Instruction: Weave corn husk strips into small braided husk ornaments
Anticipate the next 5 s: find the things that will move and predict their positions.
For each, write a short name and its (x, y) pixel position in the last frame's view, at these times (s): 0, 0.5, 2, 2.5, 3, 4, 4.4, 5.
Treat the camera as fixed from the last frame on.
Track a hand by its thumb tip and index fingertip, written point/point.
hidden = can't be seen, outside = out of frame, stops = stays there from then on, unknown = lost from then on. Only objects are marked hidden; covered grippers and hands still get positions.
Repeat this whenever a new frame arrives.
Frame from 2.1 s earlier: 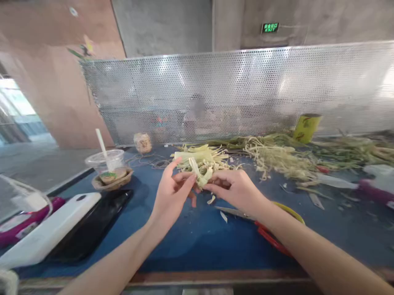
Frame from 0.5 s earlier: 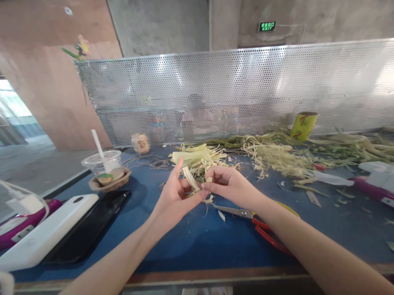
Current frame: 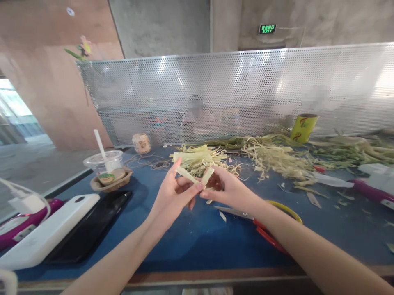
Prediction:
knotted corn husk ornament: (200, 182) (195, 183) (205, 183) (204, 180) (202, 184) (199, 188) (203, 190) (202, 182)
left hand: (205, 181)/(178, 157) (198, 174)/(163, 151) (211, 194)/(169, 154) (210, 194)/(162, 160) (210, 187)/(167, 158) (209, 191)/(169, 158) (207, 190)/(174, 159) (201, 179)/(163, 152)
right hand: (199, 192)/(205, 182) (201, 190)/(206, 203) (200, 190)/(207, 186) (208, 173)/(207, 177) (205, 182)/(209, 183) (206, 197)/(214, 201) (217, 198)/(222, 203) (200, 187)/(208, 195)

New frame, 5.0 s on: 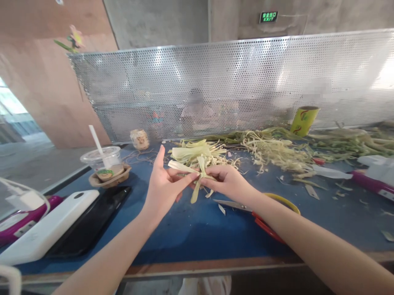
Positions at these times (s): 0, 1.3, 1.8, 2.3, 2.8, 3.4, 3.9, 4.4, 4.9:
knotted corn husk ornament: (200, 176) (204, 172) (205, 173) (200, 169) (197, 171) (196, 173) (192, 172) (197, 174) (196, 176)
left hand: (199, 173)/(160, 146) (207, 183)/(172, 157) (204, 186)/(177, 164) (199, 174)/(182, 153) (199, 174)/(172, 155) (198, 173)/(191, 155) (197, 174)/(166, 147) (202, 177)/(180, 151) (199, 179)/(199, 171)
right hand: (198, 181)/(206, 189) (204, 169)/(206, 175) (204, 171)/(210, 173) (206, 172)/(202, 180) (207, 174)/(195, 165) (202, 188)/(196, 191) (203, 177)/(197, 177) (201, 176)/(205, 170) (206, 183)/(199, 183)

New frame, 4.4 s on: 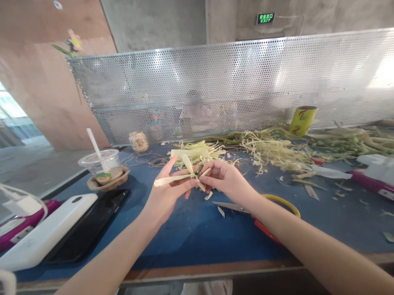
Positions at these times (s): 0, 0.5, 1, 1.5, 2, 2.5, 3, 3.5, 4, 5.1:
knotted corn husk ornament: (195, 176) (194, 179) (195, 178) (199, 178) (193, 179) (197, 177) (201, 189) (201, 192) (202, 192) (202, 189)
left hand: (201, 180)/(178, 153) (198, 181)/(198, 174) (201, 180)/(191, 169) (202, 182)/(183, 154) (198, 180)/(180, 159) (200, 180)/(176, 154) (203, 189)/(188, 165) (208, 189)/(207, 175) (204, 188)/(204, 175) (208, 196)/(204, 172)
right hand: (199, 178)/(203, 173) (205, 185)/(197, 186) (202, 185)/(194, 186) (198, 177)/(205, 168) (204, 183)/(192, 184) (202, 180)/(201, 171) (205, 188)/(192, 194) (207, 192)/(188, 190) (213, 189)/(200, 196) (203, 188)/(210, 194)

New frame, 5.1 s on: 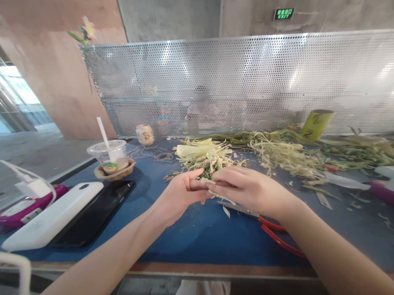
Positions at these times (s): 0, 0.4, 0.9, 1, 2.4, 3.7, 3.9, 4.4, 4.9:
knotted corn husk ornament: (211, 187) (213, 185) (210, 182) (210, 180) (214, 177) (211, 175) (211, 174) (213, 170) (213, 171)
left hand: (218, 195)/(213, 169) (218, 190)/(213, 171) (217, 188)/(210, 165) (217, 186)/(207, 163) (211, 178)/(184, 144) (208, 182)/(193, 154) (209, 180)/(192, 153) (211, 182)/(191, 155) (218, 184)/(193, 152)
right hand: (214, 186)/(220, 192) (219, 177)/(208, 155) (212, 181)/(208, 174) (210, 183)/(211, 177) (215, 179)/(226, 175) (211, 182)/(207, 161) (210, 178)/(207, 166) (212, 177)/(211, 161) (213, 176)/(210, 162)

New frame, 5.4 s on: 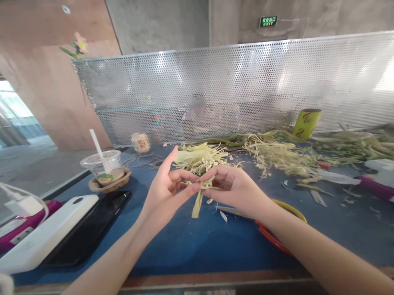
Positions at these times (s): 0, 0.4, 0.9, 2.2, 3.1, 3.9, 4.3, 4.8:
knotted corn husk ornament: (203, 187) (200, 187) (199, 194) (205, 198) (206, 188) (206, 178) (209, 184) (206, 186)
left hand: (200, 182)/(174, 148) (192, 175)/(167, 146) (206, 185)/(186, 159) (210, 198)/(192, 158) (199, 185)/(169, 147) (213, 199)/(185, 161) (215, 205)/(188, 165) (207, 198)/(181, 159)
right hand: (202, 193)/(200, 184) (203, 193)/(201, 184) (200, 196)/(197, 186) (207, 192)/(222, 200) (202, 195)/(204, 194) (202, 186)/(202, 175) (201, 191)/(200, 187) (201, 196)/(200, 172)

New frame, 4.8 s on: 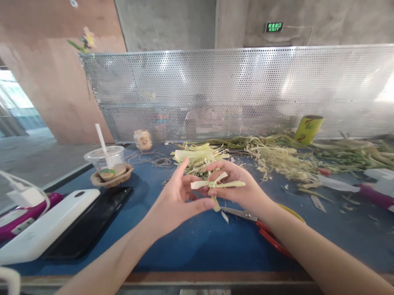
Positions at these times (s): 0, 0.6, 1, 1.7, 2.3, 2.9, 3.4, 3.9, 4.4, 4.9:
knotted corn husk ornament: (212, 185) (210, 182) (208, 185) (204, 189) (210, 189) (211, 187) (209, 188) (208, 180) stops
left hand: (214, 197)/(187, 157) (196, 171)/(176, 143) (201, 182)/(187, 147) (210, 191)/(187, 155) (207, 190)/(177, 144) (207, 183)/(176, 147) (207, 184)/(184, 155) (203, 177)/(187, 162) (194, 170)/(193, 159) (209, 186)/(197, 161)
right hand: (208, 194)/(207, 171) (209, 188)/(206, 178) (210, 182)/(212, 182) (216, 175)/(221, 171) (205, 191)/(207, 191) (207, 182)/(206, 189) (203, 188)/(206, 200) (208, 176)/(210, 193) (211, 177)/(206, 175) (207, 186)/(205, 178)

